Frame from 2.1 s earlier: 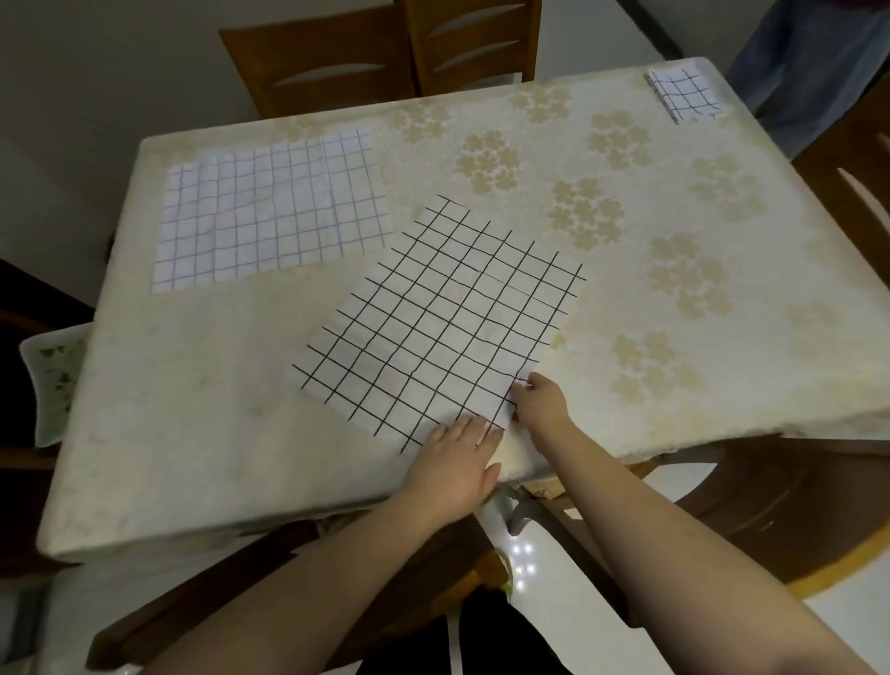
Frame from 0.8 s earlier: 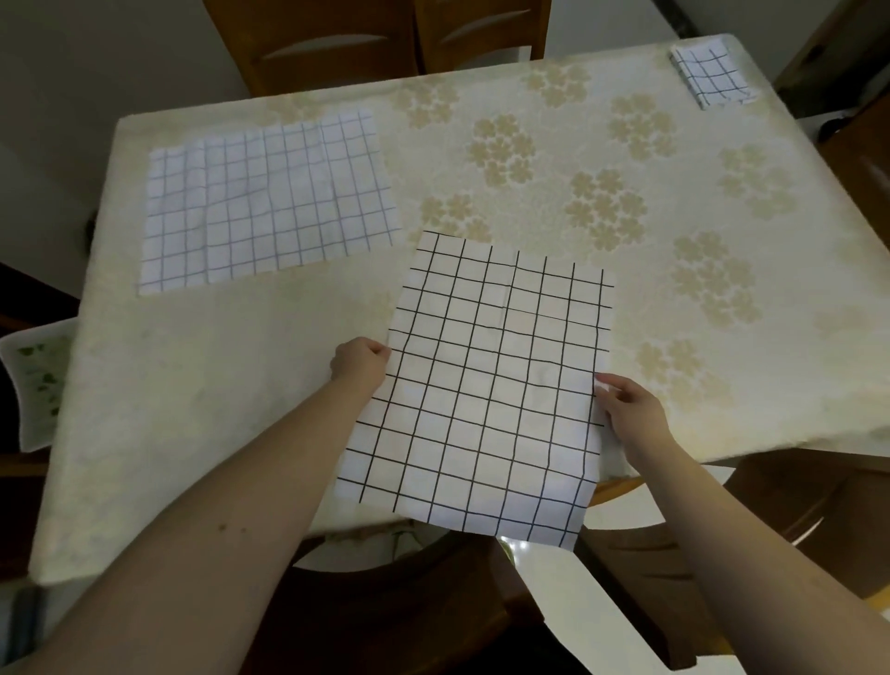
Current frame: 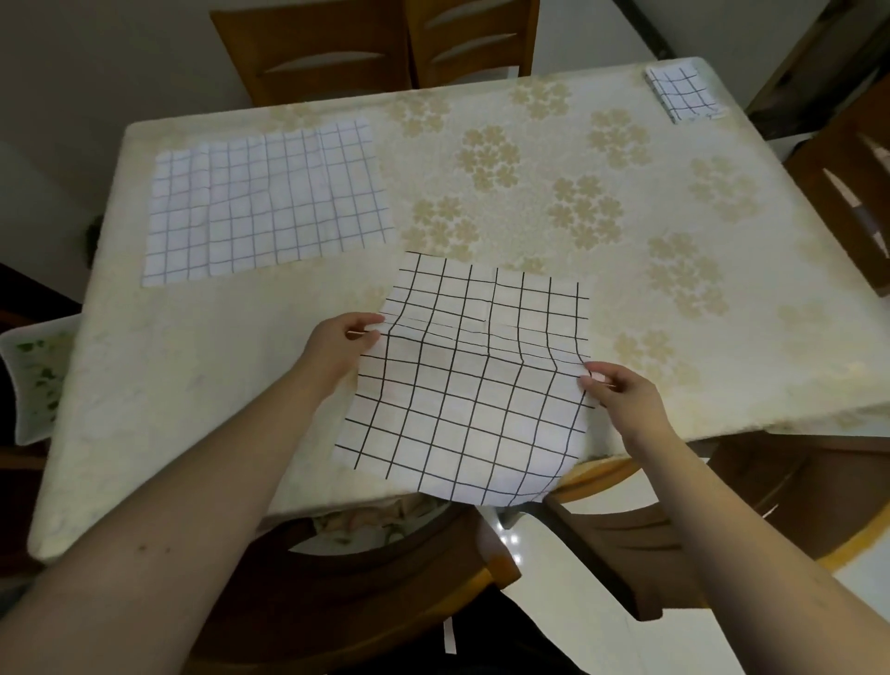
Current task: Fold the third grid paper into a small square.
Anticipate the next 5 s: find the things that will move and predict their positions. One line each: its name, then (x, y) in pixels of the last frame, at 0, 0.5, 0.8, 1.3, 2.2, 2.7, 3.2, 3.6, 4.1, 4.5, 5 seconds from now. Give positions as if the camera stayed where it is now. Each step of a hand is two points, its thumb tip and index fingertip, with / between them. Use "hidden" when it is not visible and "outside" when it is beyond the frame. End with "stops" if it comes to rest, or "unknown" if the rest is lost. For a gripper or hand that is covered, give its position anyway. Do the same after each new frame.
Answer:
white paper with black grid: (476, 365) (473, 405) (479, 397) (440, 399) (375, 384) (386, 385) (388, 386) (382, 386) (377, 389) (361, 415) (340, 429)
left hand: (376, 333)/(384, 319) (359, 340)/(357, 337) (337, 335)/(341, 340) (294, 336)/(301, 338) (252, 422)/(255, 422) (259, 434)/(253, 435) (323, 353)/(319, 356) (328, 349)/(323, 349) (321, 351)/(327, 335) (299, 351)/(301, 348) (270, 354)/(277, 355)
right hand: (583, 376)/(582, 365) (596, 368)/(601, 367) (614, 342)/(612, 348) (569, 319)/(561, 316) (452, 374)/(445, 357) (468, 403)/(467, 389) (456, 413)/(448, 413) (442, 397)/(442, 415) (453, 384)/(451, 403) (448, 395)/(451, 401) (426, 398)/(449, 386)

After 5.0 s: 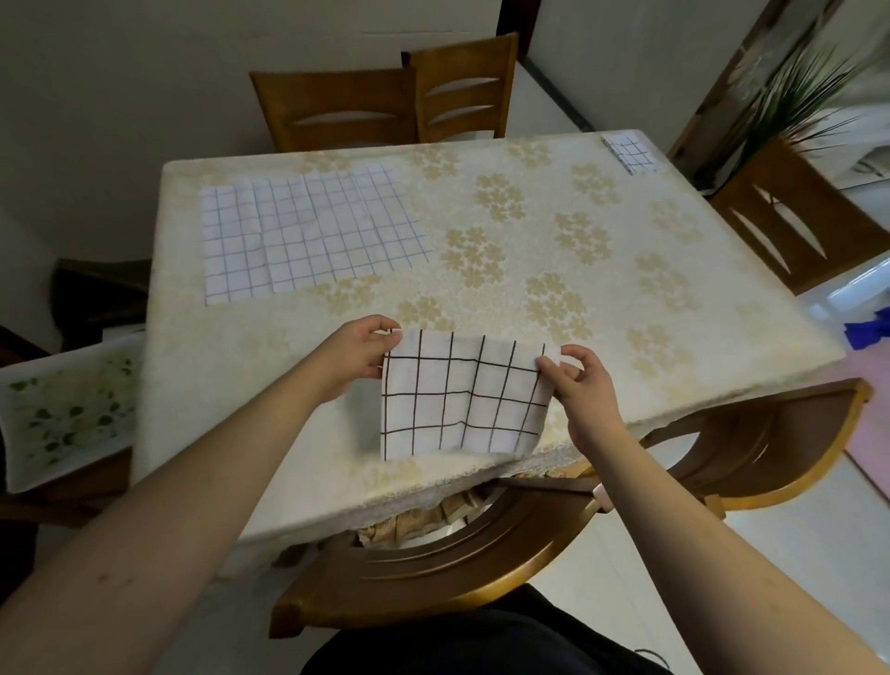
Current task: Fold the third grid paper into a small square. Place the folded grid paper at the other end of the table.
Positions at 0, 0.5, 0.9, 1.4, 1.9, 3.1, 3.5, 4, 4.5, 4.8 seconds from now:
white paper with black grid: (466, 394) (481, 386) (508, 390) (509, 391) (485, 380) (511, 336) (537, 360) (548, 382) (581, 455) (687, 512)
left hand: (401, 336)/(404, 338) (416, 337)/(418, 341) (457, 383)/(444, 374) (454, 377)/(444, 374) (436, 352)/(456, 373) (507, 344)/(495, 327) (493, 346)/(495, 352) (497, 373)/(499, 376) (523, 438)/(518, 428) (613, 471)/(614, 468)
right hand: (539, 360)/(552, 351) (532, 373)/(531, 373) (557, 370)/(553, 372) (578, 342)/(561, 370) (535, 323)/(494, 347) (540, 343)/(528, 345) (565, 345)/(557, 342) (581, 375)/(587, 365) (640, 449)/(631, 464) (756, 523)/(756, 538)

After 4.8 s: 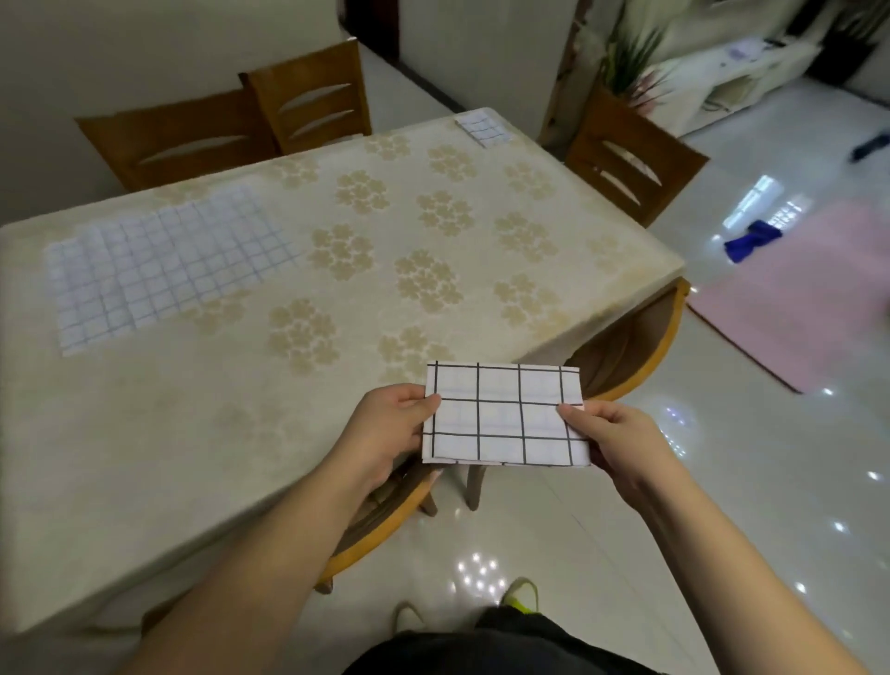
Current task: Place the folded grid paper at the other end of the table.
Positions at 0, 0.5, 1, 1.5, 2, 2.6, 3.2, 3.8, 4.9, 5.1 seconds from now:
white paper with black grid: (503, 415) (772, 498) outside outside (878, 324) outside (844, 200) (795, 137) (702, 76) (681, 66)
left hand: (436, 398)/(441, 396) (701, 451)/(694, 453) (882, 477)/(871, 476) (838, 374)/(838, 384) (821, 282)/(831, 293) (877, 230)/(875, 240) (810, 182)/(812, 188) (770, 124)/(772, 126) (685, 73)/(683, 74) (664, 65)/(663, 66)
right hand: (559, 408)/(559, 419) (861, 526)/(859, 528) outside outside outside outside (885, 194)/(879, 193) (817, 129)/(812, 127) (715, 67)/(710, 65) (690, 55)/(686, 53)

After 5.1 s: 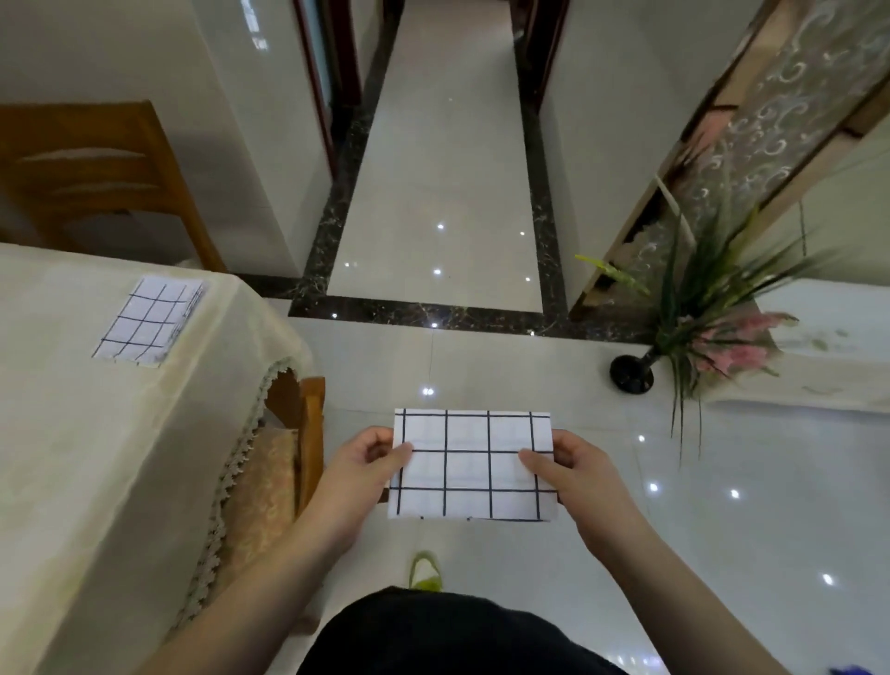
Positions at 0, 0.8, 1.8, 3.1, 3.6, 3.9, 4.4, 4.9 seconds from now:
white paper with black grid: (471, 465) (394, 280) (256, 257) (151, 317) (142, 308) (153, 324) stops
left hand: (411, 441)/(417, 439) (352, 293)/(343, 285) (225, 298)/(216, 290) (119, 355)/(116, 355) (112, 332)/(103, 345) (149, 335)/(118, 335) (156, 334)/(96, 355) (128, 311)/(85, 326)
right hand: (525, 452)/(523, 437) (424, 261)/(419, 252) (269, 227)/(260, 225) (157, 289)/(169, 285) (132, 270)/(146, 275) (137, 326)/(126, 323) (153, 313)/(136, 297) (135, 278)/(102, 265)

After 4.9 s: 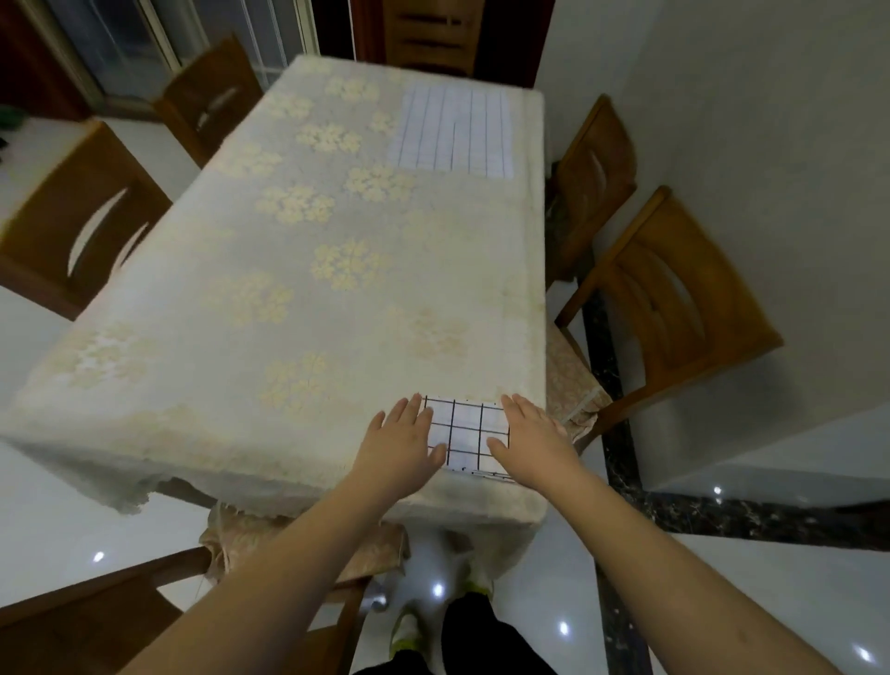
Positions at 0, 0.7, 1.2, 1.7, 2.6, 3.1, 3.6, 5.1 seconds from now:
left hand: (443, 439)/(429, 399) (481, 616)/(437, 500) outside outside outside outside outside outside
right hand: (488, 432)/(504, 390) (515, 553)/(523, 512) outside outside outside outside outside outside

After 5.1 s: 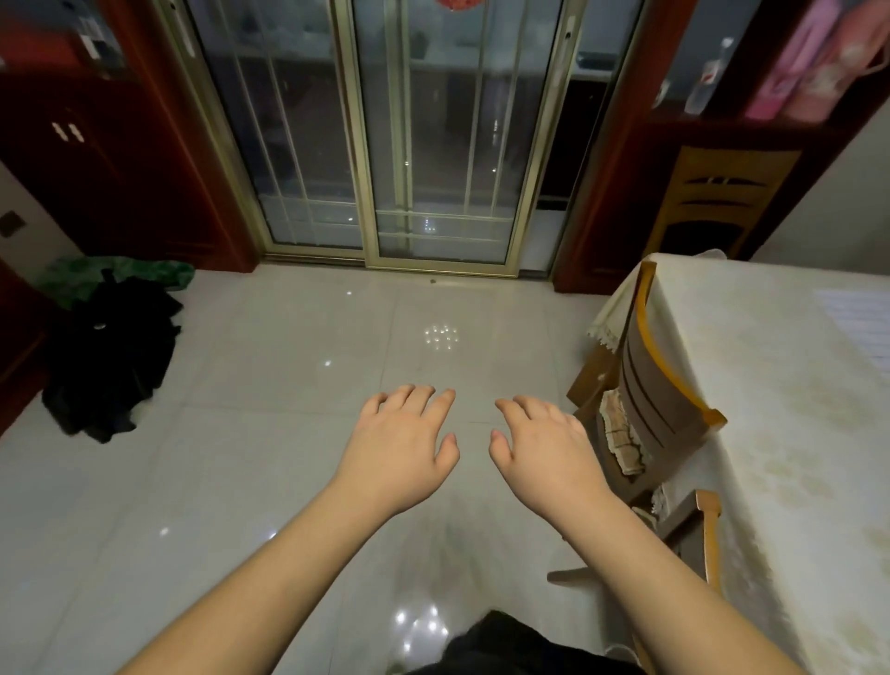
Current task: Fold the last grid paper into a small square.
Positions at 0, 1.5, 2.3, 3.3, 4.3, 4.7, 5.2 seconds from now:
white paper with light blue grid: (862, 323) (862, 323) (862, 323) (862, 323) (862, 323) outside (868, 319)
left hand: (449, 434)/(440, 404) (558, 147)/(562, 145) (678, 153)/(687, 156) (765, 183)/(792, 189) (822, 311)/(841, 323) (824, 313)/(848, 321) (780, 290)/(806, 302)
right hand: (495, 426)/(497, 395) (576, 169)/(585, 172) (687, 164)/(697, 173) (765, 189)/(793, 197) (830, 333)/(861, 350) (830, 336)/(868, 351) (760, 320)/(786, 333)

